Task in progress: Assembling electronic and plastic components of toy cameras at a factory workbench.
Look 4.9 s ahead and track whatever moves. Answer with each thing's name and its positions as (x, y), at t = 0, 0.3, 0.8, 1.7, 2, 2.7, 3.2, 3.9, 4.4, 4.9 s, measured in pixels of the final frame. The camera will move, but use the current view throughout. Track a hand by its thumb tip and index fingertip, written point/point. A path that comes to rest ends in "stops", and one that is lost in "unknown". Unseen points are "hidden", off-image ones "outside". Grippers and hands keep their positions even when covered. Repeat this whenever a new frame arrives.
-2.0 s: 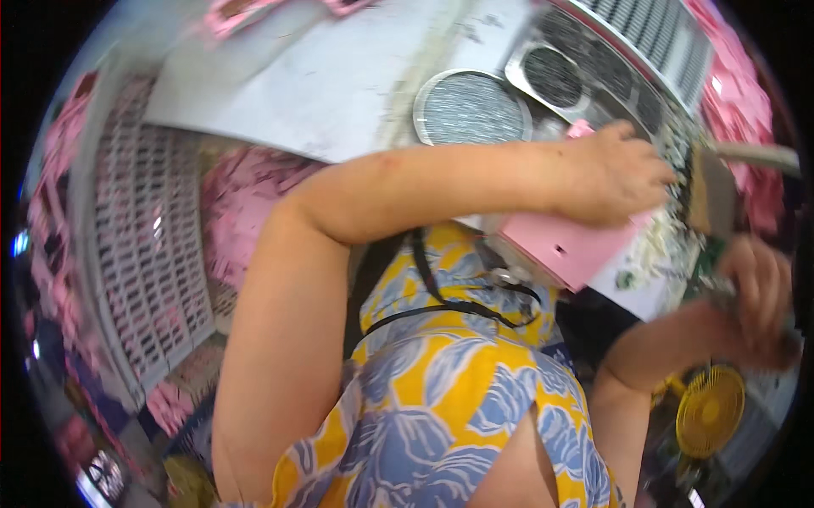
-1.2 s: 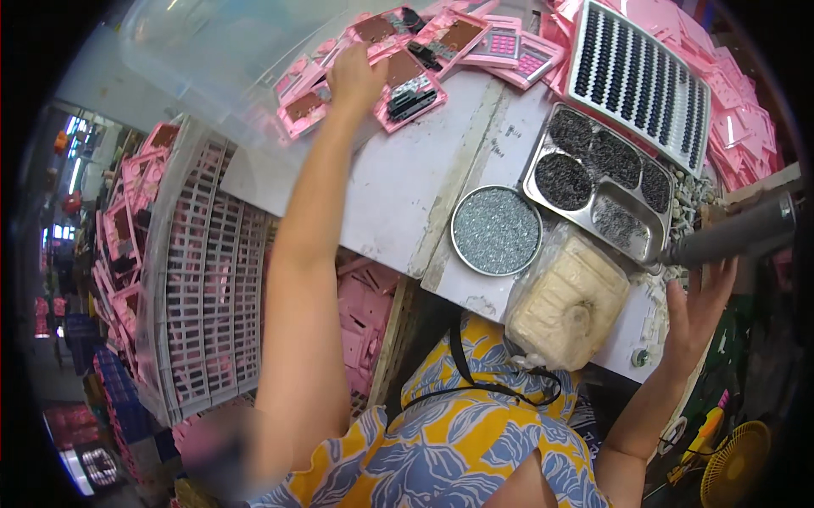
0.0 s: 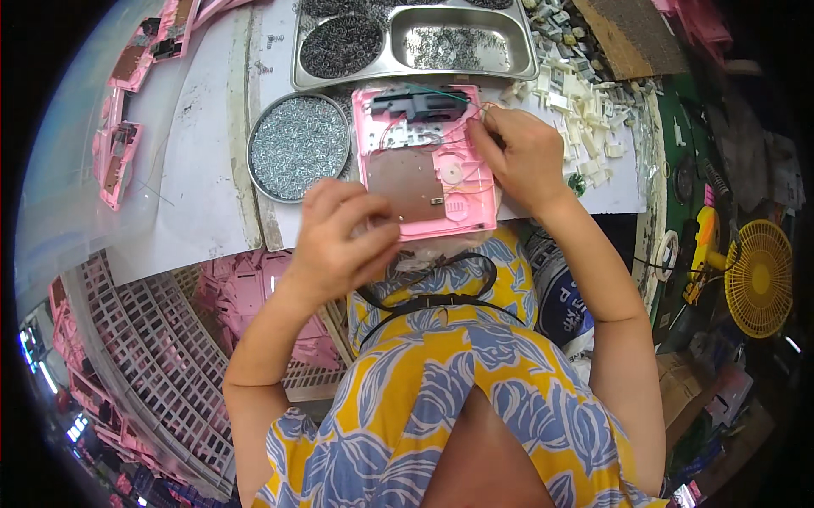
open pink toy panel with circuit board: (425, 163) (444, 164) (450, 156) (446, 167) (447, 165) (452, 167) (454, 173) (435, 175) (446, 168) (445, 171)
left hand: (391, 246)/(395, 231) (415, 245)/(417, 232) (494, 223)/(493, 179) (404, 246)/(397, 244) (413, 292)/(409, 284) (424, 256)/(425, 243) (409, 254)/(409, 243) (407, 252)/(412, 238) (396, 253)/(404, 235) (396, 255)/(403, 237)
right hand: (473, 128)/(489, 132) (492, 133)/(508, 137) (528, 154)/(533, 152) (469, 251)/(464, 225) (428, 249)/(424, 235) (432, 51)/(435, 46) outside unknown

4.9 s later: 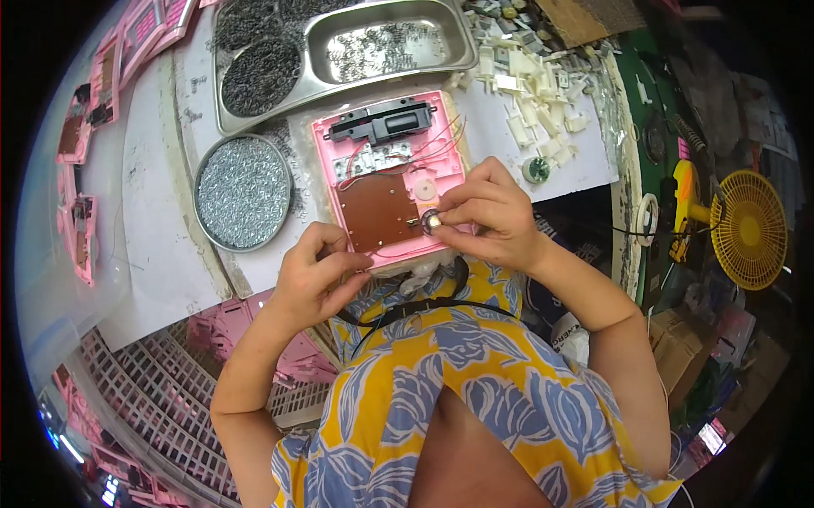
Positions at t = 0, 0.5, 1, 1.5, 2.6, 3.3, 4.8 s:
white plastic latch: hidden (517, 115) (568, 123) (462, 226) (436, 188) stops
small metal spring: hidden hidden hidden (394, 217) (413, 195) hidden hidden
brown cardboard sheet: (591, 18) (591, 18) (591, 18) (591, 18) (591, 18) (591, 18) outside
left hand: (362, 278)/(364, 260) (355, 175)/(359, 148) (418, 17)/(421, 2) (371, 212)/(376, 198) (408, 239)/(409, 216) (400, 237)/(417, 196) outside
right hand: (440, 231)/(451, 221) (518, 126)/(530, 117) (556, 117)/(559, 111) (467, 246)/(469, 210) (454, 200)/(449, 178) (560, 85)/(569, 82) (630, 108)/(613, 74)

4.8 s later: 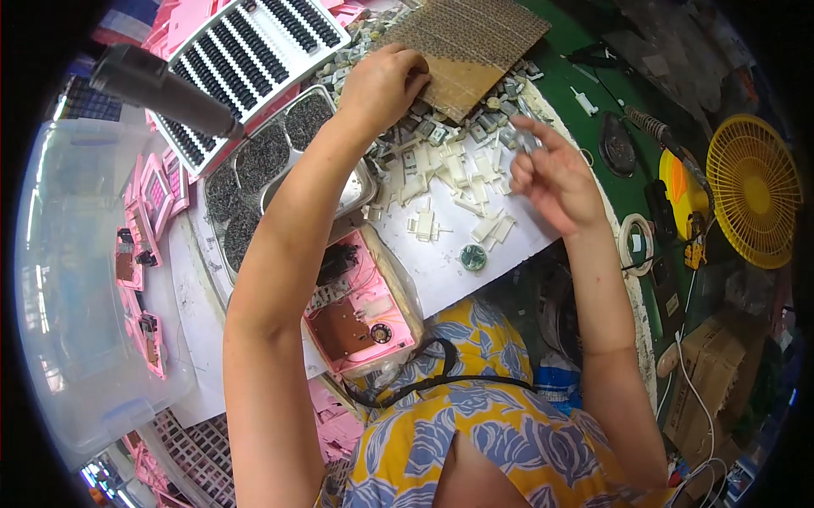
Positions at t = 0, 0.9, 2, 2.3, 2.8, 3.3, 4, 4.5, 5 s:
small silver motor: (521, 141) (458, 103) (438, 79) (437, 74) (435, 79) (423, 96) (407, 92) (439, 63) (505, 220)
left hand: (425, 78)/(422, 71) (427, 140)/(423, 133) (407, 96)/(419, 124) (412, 103)/(430, 120) (415, 107)/(429, 127) (406, 123)/(413, 140) (385, 114)/(404, 127) (374, 182)/(376, 175) (327, 305)/(326, 292)
right hand: (532, 155)/(512, 122) (445, 133)/(454, 81) (428, 109)/(433, 56) (432, 107)/(434, 51) (430, 104)/(435, 58) (421, 128)/(418, 82) (410, 122)/(400, 72) (448, 77)/(434, 48) (509, 238)/(498, 206)

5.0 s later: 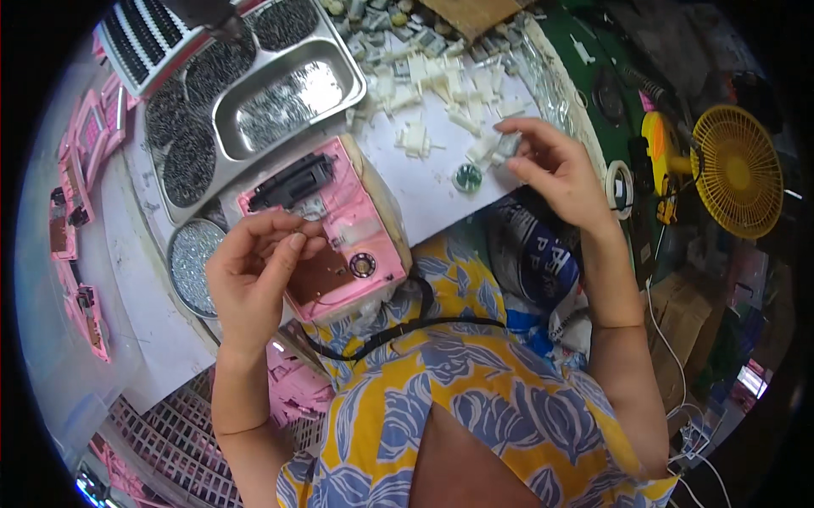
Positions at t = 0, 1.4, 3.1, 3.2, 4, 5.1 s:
small silver motor: (507, 145) (377, 265) (377, 209) (367, 206) (324, 218) (337, 202)
left hand: (296, 238)/(295, 221) (371, 293)/(340, 259) (299, 233)/(289, 233) (286, 240)/(276, 242) (297, 224)/(282, 219) (335, 238)/(317, 215)
right hand: (510, 164)/(499, 129) (389, 286)/(365, 243) (401, 210)/(385, 190) (388, 205)/(372, 189) (335, 224)/(330, 212) (343, 212)/(348, 200)

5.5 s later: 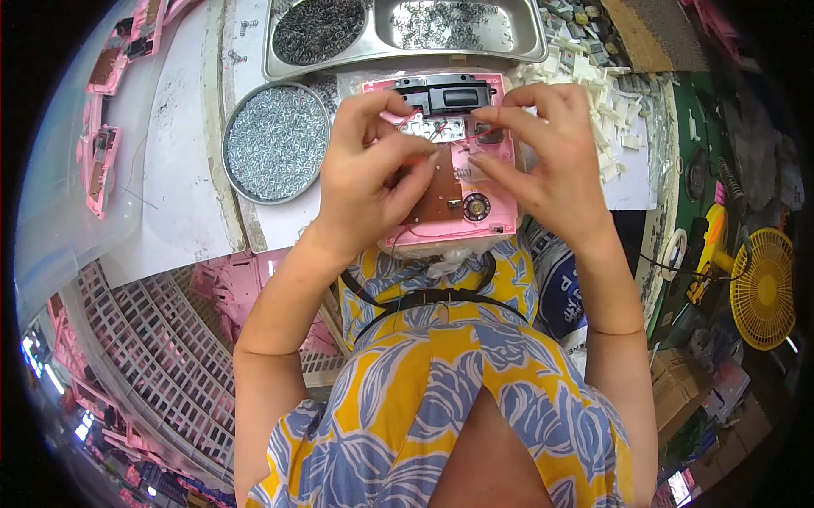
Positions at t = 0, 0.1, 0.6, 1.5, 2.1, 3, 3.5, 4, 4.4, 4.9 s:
black-handled soldering iron: hidden hidden hidden (737, 271) (610, 203) (596, 218) (588, 224) (590, 225) (594, 221) (608, 217)
left hand: (423, 157)/(425, 148) (410, 166)/(406, 159) (440, 161)/(443, 158) (425, 137)/(426, 137) (469, 147)/(468, 137) (476, 146)/(476, 135) stops
right hand: (484, 151)/(491, 121) (463, 154)/(469, 128) (467, 185)/(463, 170) (741, 257)/(740, 258) (616, 205)/(605, 177) (590, 218)/(587, 196) (576, 226)/(582, 205) (579, 229)/(587, 207) (580, 227)/(589, 205) (597, 224)/(603, 202)

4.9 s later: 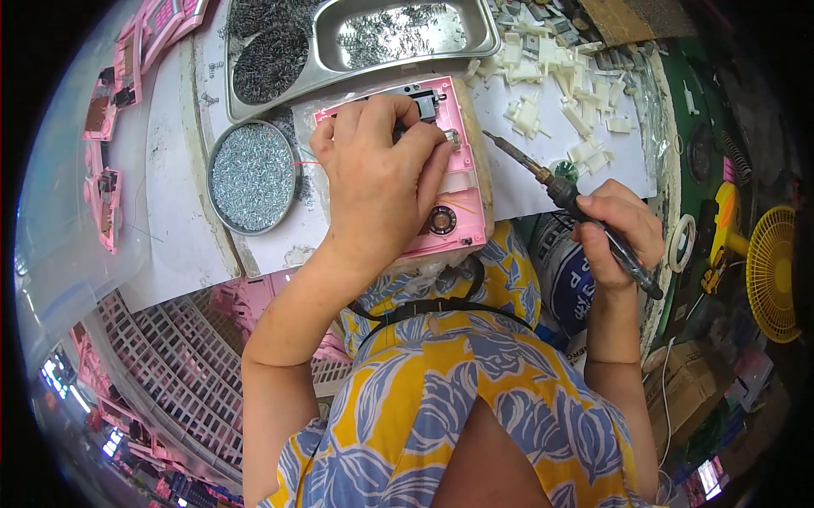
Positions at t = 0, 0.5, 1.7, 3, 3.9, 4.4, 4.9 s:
black-handled soldering iron: (588, 216) (569, 209) (608, 191) (562, 158) (524, 191) (539, 193) (521, 186)
left hand: (440, 153)/(434, 146) (446, 146)/(435, 141) (353, 168)/(347, 156) (393, 148)/(380, 152) unknown
right hand: (577, 225)/(581, 200) (556, 214)/(561, 190) (605, 203)/(611, 166) (539, 166)/(551, 122) (504, 197)/(502, 169) (522, 200)/(515, 175) (506, 189)/(497, 169)

